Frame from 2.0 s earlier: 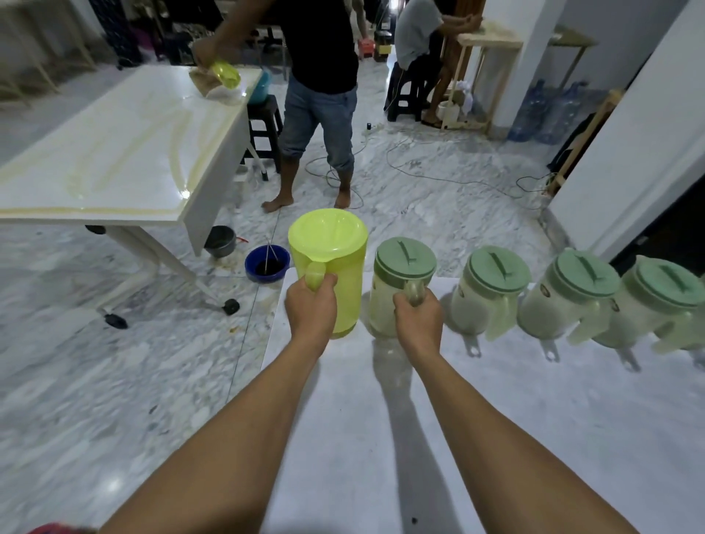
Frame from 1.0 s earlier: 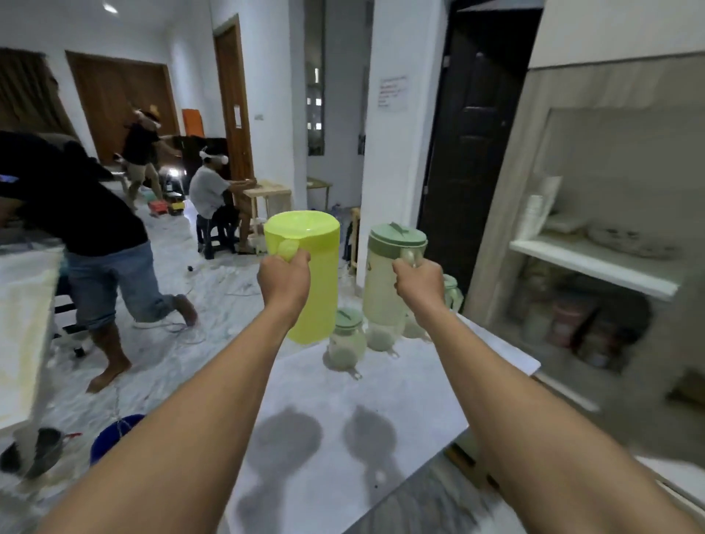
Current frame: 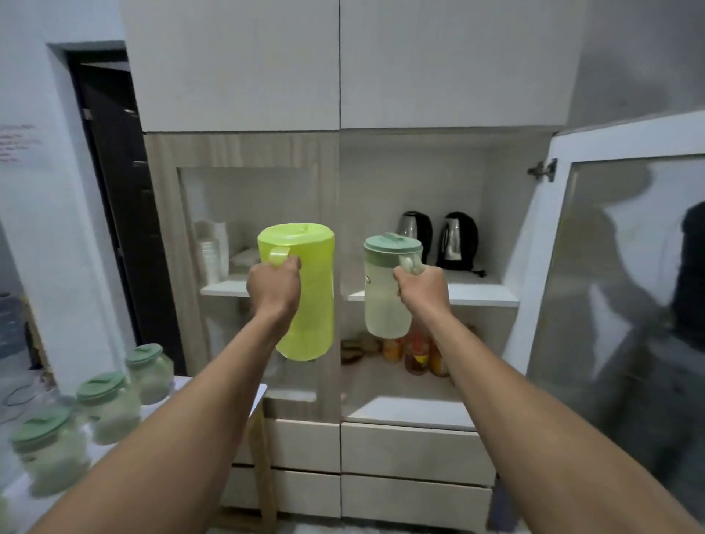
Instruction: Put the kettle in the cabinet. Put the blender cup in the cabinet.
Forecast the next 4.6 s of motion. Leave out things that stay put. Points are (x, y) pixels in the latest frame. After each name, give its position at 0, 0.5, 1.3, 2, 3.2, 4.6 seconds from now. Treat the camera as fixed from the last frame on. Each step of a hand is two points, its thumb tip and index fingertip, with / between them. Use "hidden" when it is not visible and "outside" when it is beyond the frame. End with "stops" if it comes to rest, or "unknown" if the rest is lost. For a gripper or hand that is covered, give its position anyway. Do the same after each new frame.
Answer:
yellow-green plastic pitcher: (302, 290) (387, 268) (393, 236) (372, 237) (361, 235) (368, 234)
clear pitcher with green lid: (390, 286) (456, 274) (433, 245) (397, 243) (383, 241) (392, 238)
left hand: (294, 260)/(296, 275) (379, 242)/(380, 251) (389, 220)/(389, 229) (366, 224)/(367, 232) (363, 228)/(349, 231) (279, 242)/(264, 236)
right hand: (396, 271)/(396, 281) (461, 260)/(460, 267) (438, 239)/(436, 243) (397, 238)/(400, 245) (380, 241)/(388, 244) (302, 241)/(310, 233)

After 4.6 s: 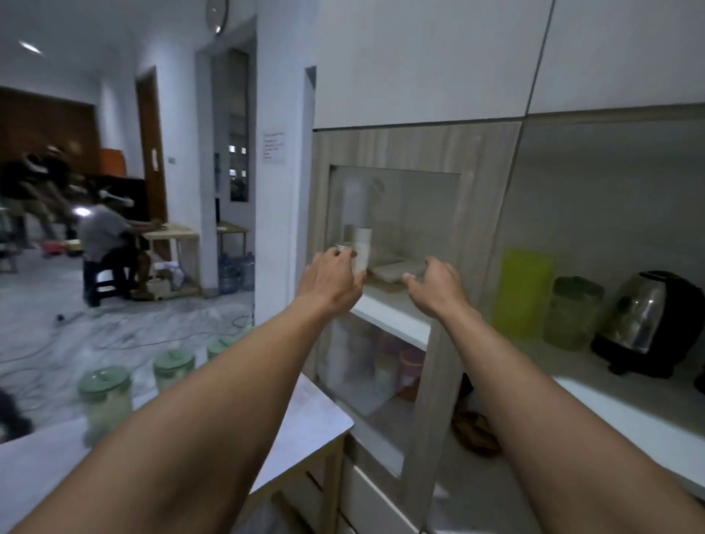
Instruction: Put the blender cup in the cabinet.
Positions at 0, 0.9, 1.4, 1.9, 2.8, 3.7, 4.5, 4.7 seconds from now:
clear pitcher with green lid: (107, 403) (107, 403) (107, 403) (103, 392) (87, 375) (131, 294) (326, 321) (401, 342)
clear pitcher with green lid: (175, 371) (175, 371) (175, 371) (171, 372) (164, 362) (213, 301) (454, 377) (565, 418)
left hand: (362, 268)/(352, 254) (138, 325)/(120, 315) (112, 384)/(87, 383) (125, 396)/(111, 406) (96, 378)/(97, 383) (129, 292)/(131, 307) (332, 311)/(331, 327) (410, 332)/(407, 350)
right hand: (406, 274)/(428, 265) (186, 320)/(200, 305) (169, 373)/(181, 360) (165, 387)/(179, 385) (164, 369)/(165, 376) (213, 305)/(208, 308) (463, 377)/(456, 388) (582, 414)/(575, 436)

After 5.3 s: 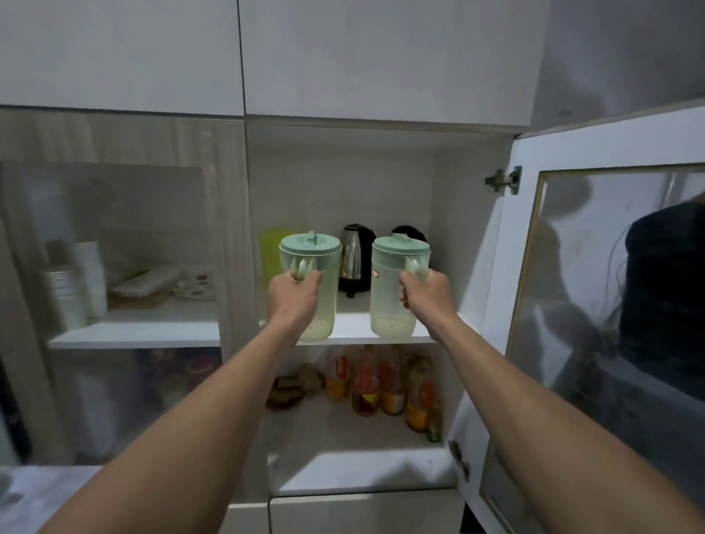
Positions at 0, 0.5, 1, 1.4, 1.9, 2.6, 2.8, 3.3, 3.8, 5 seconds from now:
clear pitcher with green lid: (397, 286) (378, 279) (353, 276) (349, 274) (349, 270) (344, 279) stops
left hand: (316, 275)/(319, 285) (324, 272)/(325, 280) (314, 271)/(317, 279) (315, 271)/(318, 281) (318, 268)/(313, 274) (317, 255)/(296, 251) (286, 257)/(266, 254) (106, 318)/(76, 303) outside outside
right hand: (405, 277)/(402, 283) (382, 272)/(379, 277) (354, 268)/(352, 274) (348, 272)/(348, 275) (345, 269)/(346, 275) (342, 250)/(359, 242) (316, 255)/(331, 243) (165, 300)/(188, 275) (8, 381)/(33, 354) outside

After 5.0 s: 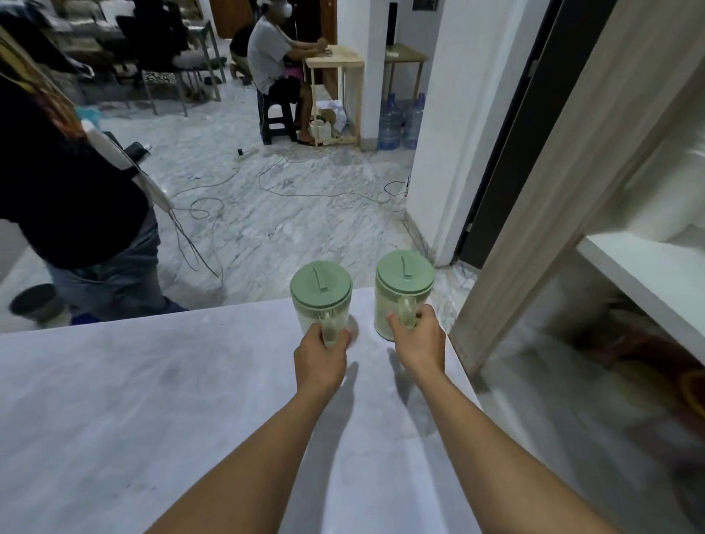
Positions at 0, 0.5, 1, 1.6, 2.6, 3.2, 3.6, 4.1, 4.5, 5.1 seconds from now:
clear pitcher with green lid: (322, 303) (307, 297) (227, 299) hidden hidden hidden hidden hidden hidden hidden
clear pitcher with green lid: (402, 295) (398, 298) (423, 308) hidden hidden hidden hidden hidden hidden hidden
left hand: (345, 328)/(339, 336) (313, 313)/(313, 321) (268, 297)/(272, 308) unknown
right hand: (392, 312)/(406, 317) (400, 305)/(407, 310) (432, 309)/(437, 322) unknown

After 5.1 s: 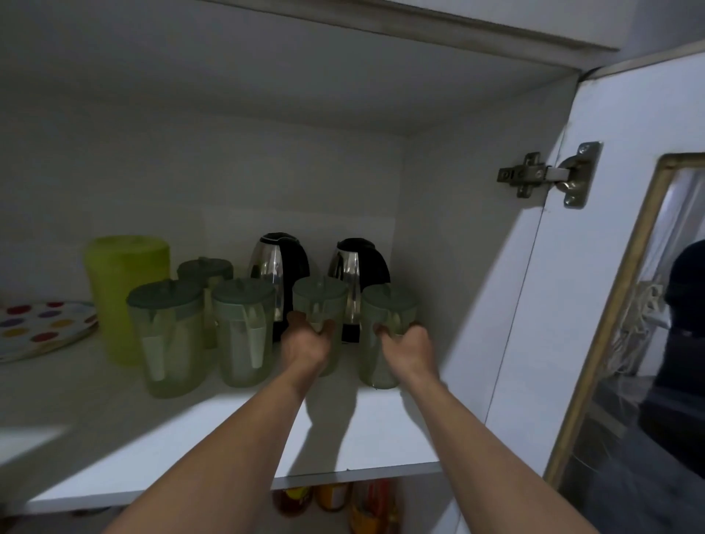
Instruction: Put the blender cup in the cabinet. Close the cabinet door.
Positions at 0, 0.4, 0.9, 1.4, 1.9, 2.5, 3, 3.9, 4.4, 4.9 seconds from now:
clear pitcher with green lid: (319, 325) (301, 334) stops
clear pitcher with green lid: (387, 335) (376, 363) stops
wood-framed glass cabinet door: (633, 352) (633, 352) (633, 352) (633, 352) outside outside outside (297, 381) (302, 342) (305, 338)
left hand: (330, 318)/(304, 320) (335, 308)/(308, 302) (464, 270)/(449, 257) unknown
right hand: (376, 325)/(388, 339) (393, 320)/(425, 315) (680, 338)/(693, 271) unknown

